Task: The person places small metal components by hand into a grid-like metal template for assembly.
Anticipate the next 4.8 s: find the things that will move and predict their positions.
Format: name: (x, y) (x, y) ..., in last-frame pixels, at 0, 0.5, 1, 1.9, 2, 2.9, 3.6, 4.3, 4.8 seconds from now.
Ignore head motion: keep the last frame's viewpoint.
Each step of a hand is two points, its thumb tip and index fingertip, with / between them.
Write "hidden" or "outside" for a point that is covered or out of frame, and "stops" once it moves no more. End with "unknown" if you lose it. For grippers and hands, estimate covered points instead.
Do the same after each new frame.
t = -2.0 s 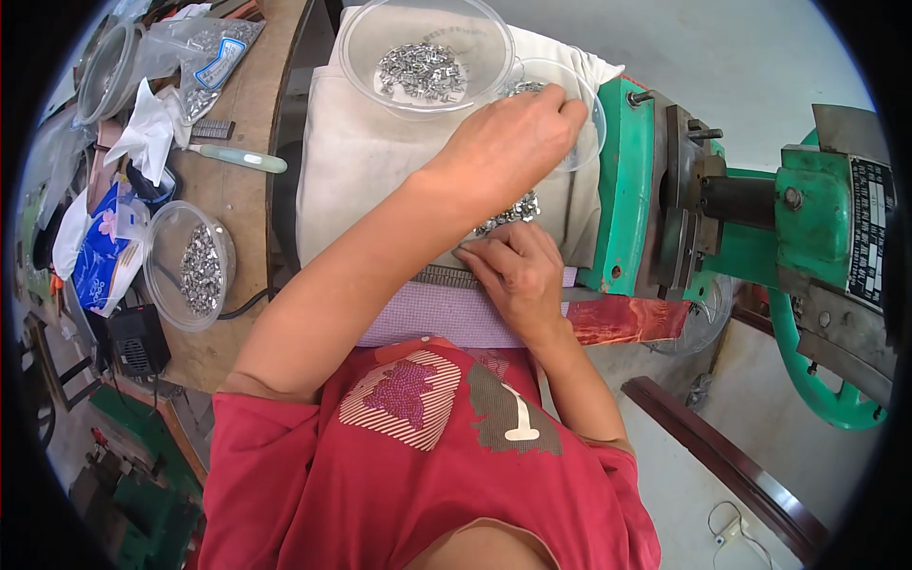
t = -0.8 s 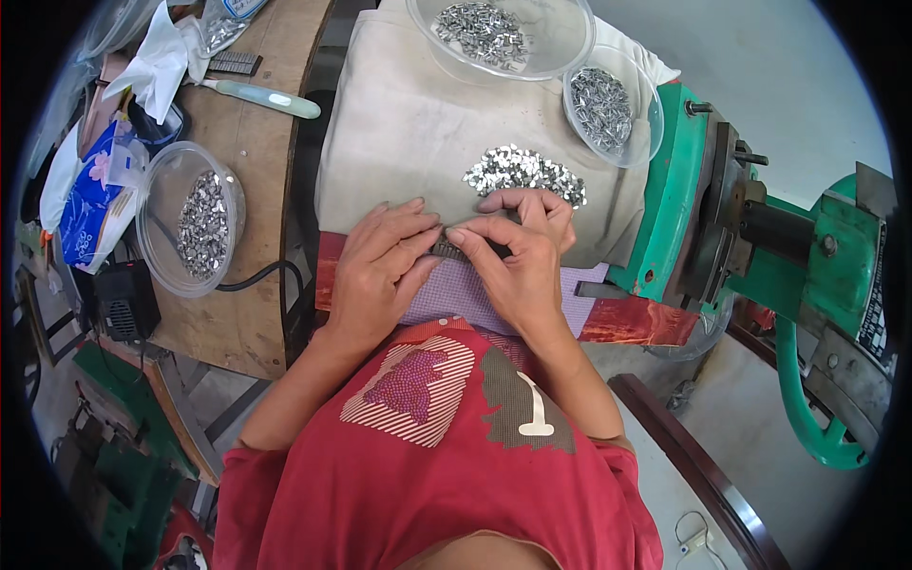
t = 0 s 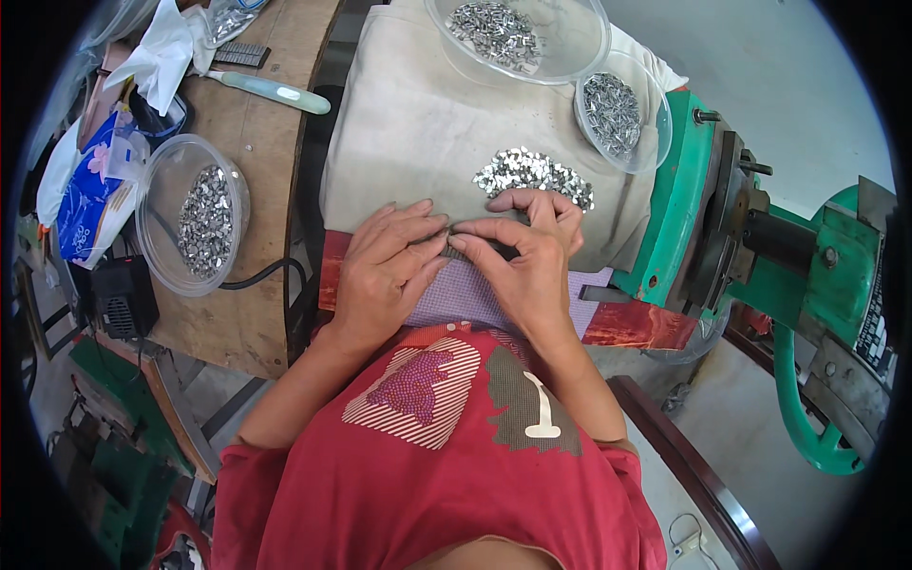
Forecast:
dark grid-like metal template: (455, 248) (455, 249) (455, 250) (466, 251) (464, 252) (473, 257) (470, 248) (480, 259) (476, 259)
right hand: (458, 246)/(468, 231) (460, 245)/(467, 231) (459, 247)/(469, 232) (482, 258)/(492, 242) (481, 257)/(491, 242) (500, 264)/(509, 251) (450, 246)/(459, 229) (521, 261)/(527, 251) (512, 263)/(520, 254)

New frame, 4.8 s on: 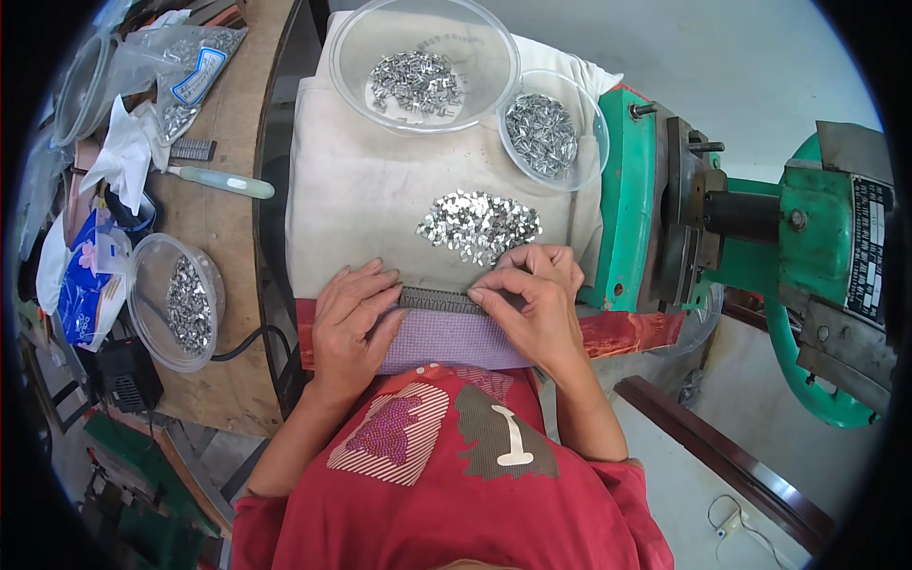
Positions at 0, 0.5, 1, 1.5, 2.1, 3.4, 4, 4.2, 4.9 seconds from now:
left hand: (397, 315)/(394, 294) (401, 321)/(396, 300) (403, 337)/(394, 320) (396, 323)/(393, 294) (400, 314)/(397, 274) (570, 167)/(577, 137) (568, 147)/(566, 136) (579, 149)/(576, 138) (576, 148)/(578, 142)
right hand: (475, 299)/(481, 289) (470, 302)/(477, 287) (435, 290)/(434, 277) (557, 156)/(560, 141) (516, 123)/(518, 109) (577, 148)/(569, 143) (575, 147)/(568, 136) (585, 144)/(577, 134) (602, 139)/(589, 137)

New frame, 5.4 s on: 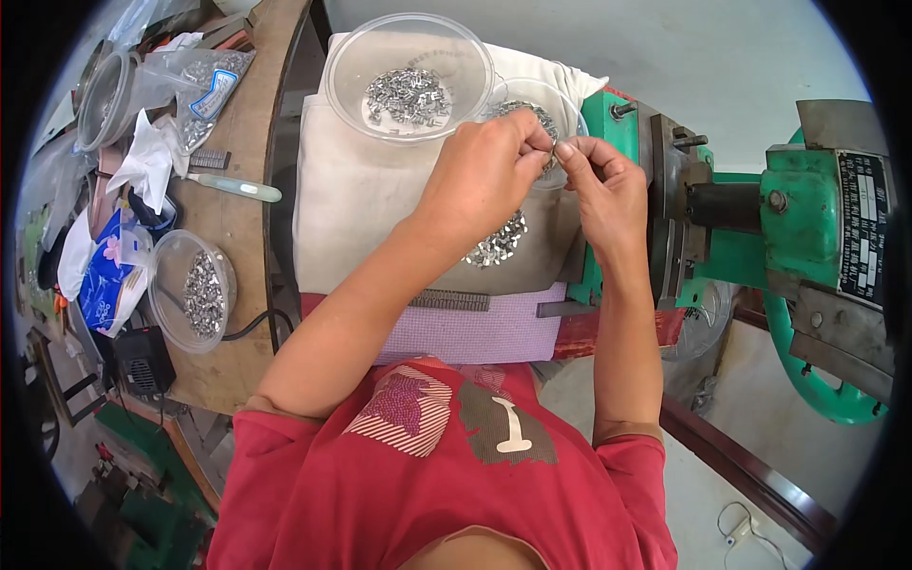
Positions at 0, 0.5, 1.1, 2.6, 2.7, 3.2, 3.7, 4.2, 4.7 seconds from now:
left hand: (528, 158)/(529, 146) (434, 240)/(442, 210) (374, 293)/(377, 269) (385, 290)/(386, 260) (389, 280)/(391, 251) (406, 249)/(410, 218) (534, 158)/(534, 127) (545, 135)/(544, 122) (564, 122)/(561, 115)
right hand: (556, 145)/(551, 153) (472, 279)/(478, 274) (472, 292)/(472, 280) (520, 246)/(519, 230) (545, 173)/(550, 149) (507, 140)/(506, 132) (541, 131)/(534, 131) (561, 128)/(549, 124) (571, 120)/(558, 118)

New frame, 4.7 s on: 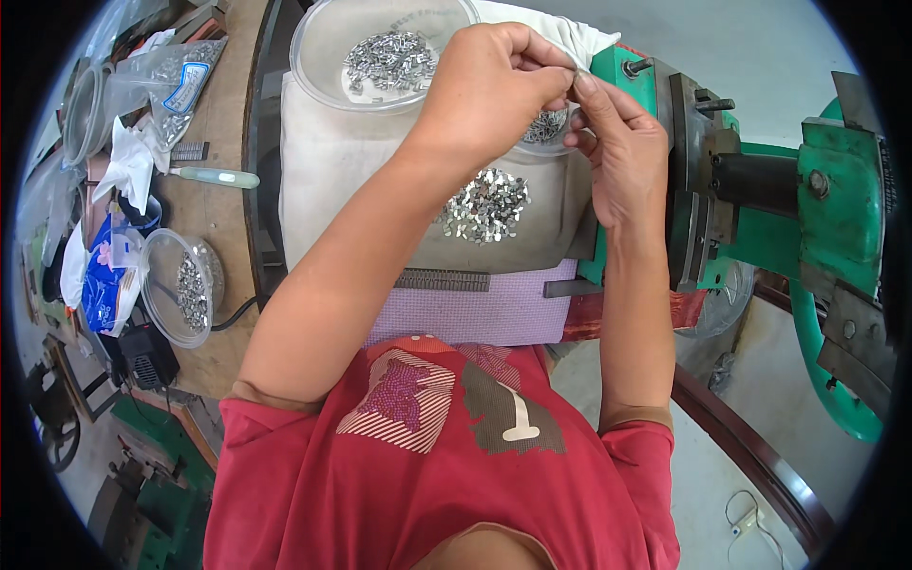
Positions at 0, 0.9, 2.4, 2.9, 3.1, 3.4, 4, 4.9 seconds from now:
left hand: (568, 79)/(564, 72) (517, 114)/(518, 93) unknown
right hand: (576, 77)/(563, 76) (559, 113)/(554, 118) (477, 276)/(478, 260) (481, 275)/(485, 260) (482, 279)/(486, 264) (484, 277)/(489, 264) (494, 276)/(500, 268) (512, 278)/(516, 271)

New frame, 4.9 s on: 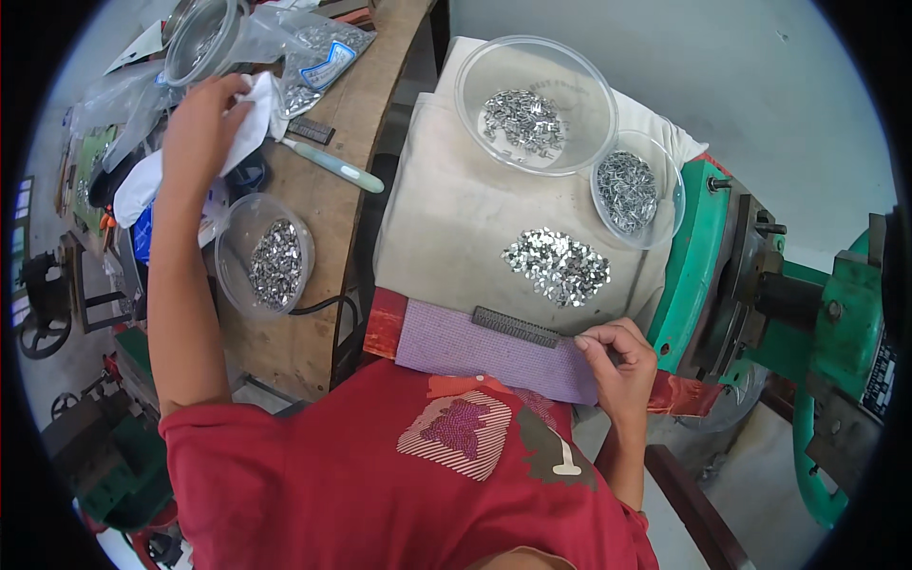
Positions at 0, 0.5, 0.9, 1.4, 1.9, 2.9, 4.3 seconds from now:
white tissue: (252, 120) (608, 480) (687, 531) (635, 527) (577, 517) hidden hidden
left hand: (237, 106)/(235, 84) outside outside outside outside/(524, 541) outside outside
right hand: (578, 341)/(582, 336) (594, 330)/(599, 325) (593, 331)/(600, 325) (606, 325)/(614, 322) (611, 319)/(618, 316) (620, 313)/(627, 310) (670, 209)/(675, 208)

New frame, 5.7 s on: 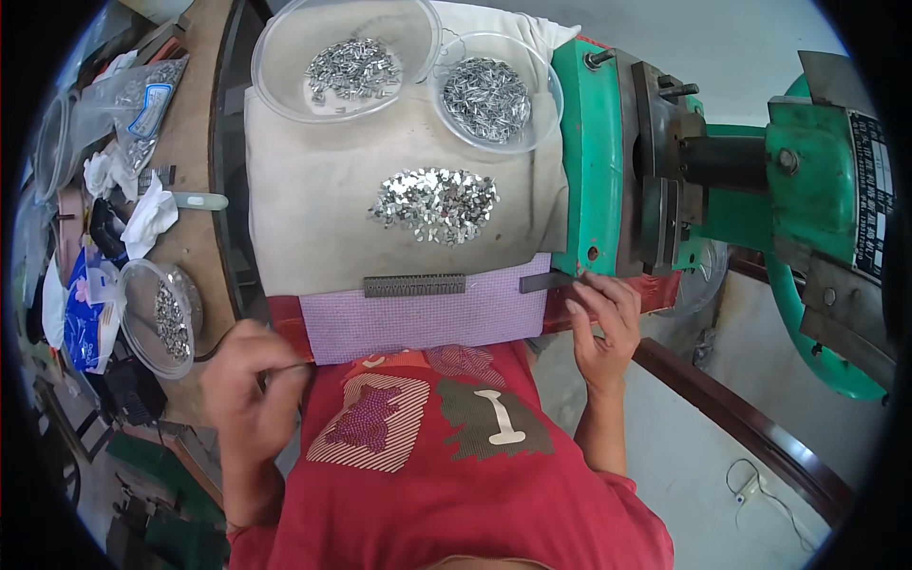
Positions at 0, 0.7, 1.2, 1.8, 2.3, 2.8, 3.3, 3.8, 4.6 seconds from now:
dark grid-like metal template: (415, 285) (415, 285) (415, 285) (409, 280) (409, 283) (424, 297) (670, 280) (664, 296) (658, 225)
flat dark metal bar: (547, 282) (548, 280) (492, 290) (415, 286) (414, 289) (424, 292) (679, 285) (669, 301) (664, 230)
left hand: (288, 364)/(283, 360) (341, 311)/(339, 285) (348, 295)/(339, 296) (368, 289)/(355, 290) (376, 297)/(358, 298) (377, 311)/(370, 288) (636, 239)/(642, 228) (662, 252)/(653, 242) (614, 255)/(650, 238)
right hand: (575, 302)/(580, 288) (560, 297)/(573, 277) (513, 308)/(524, 284) (448, 298)/(444, 273) (448, 306)/(445, 279) (462, 307)/(469, 284) (652, 304)/(674, 297) (640, 315)/(656, 311) (662, 257)/(675, 239)

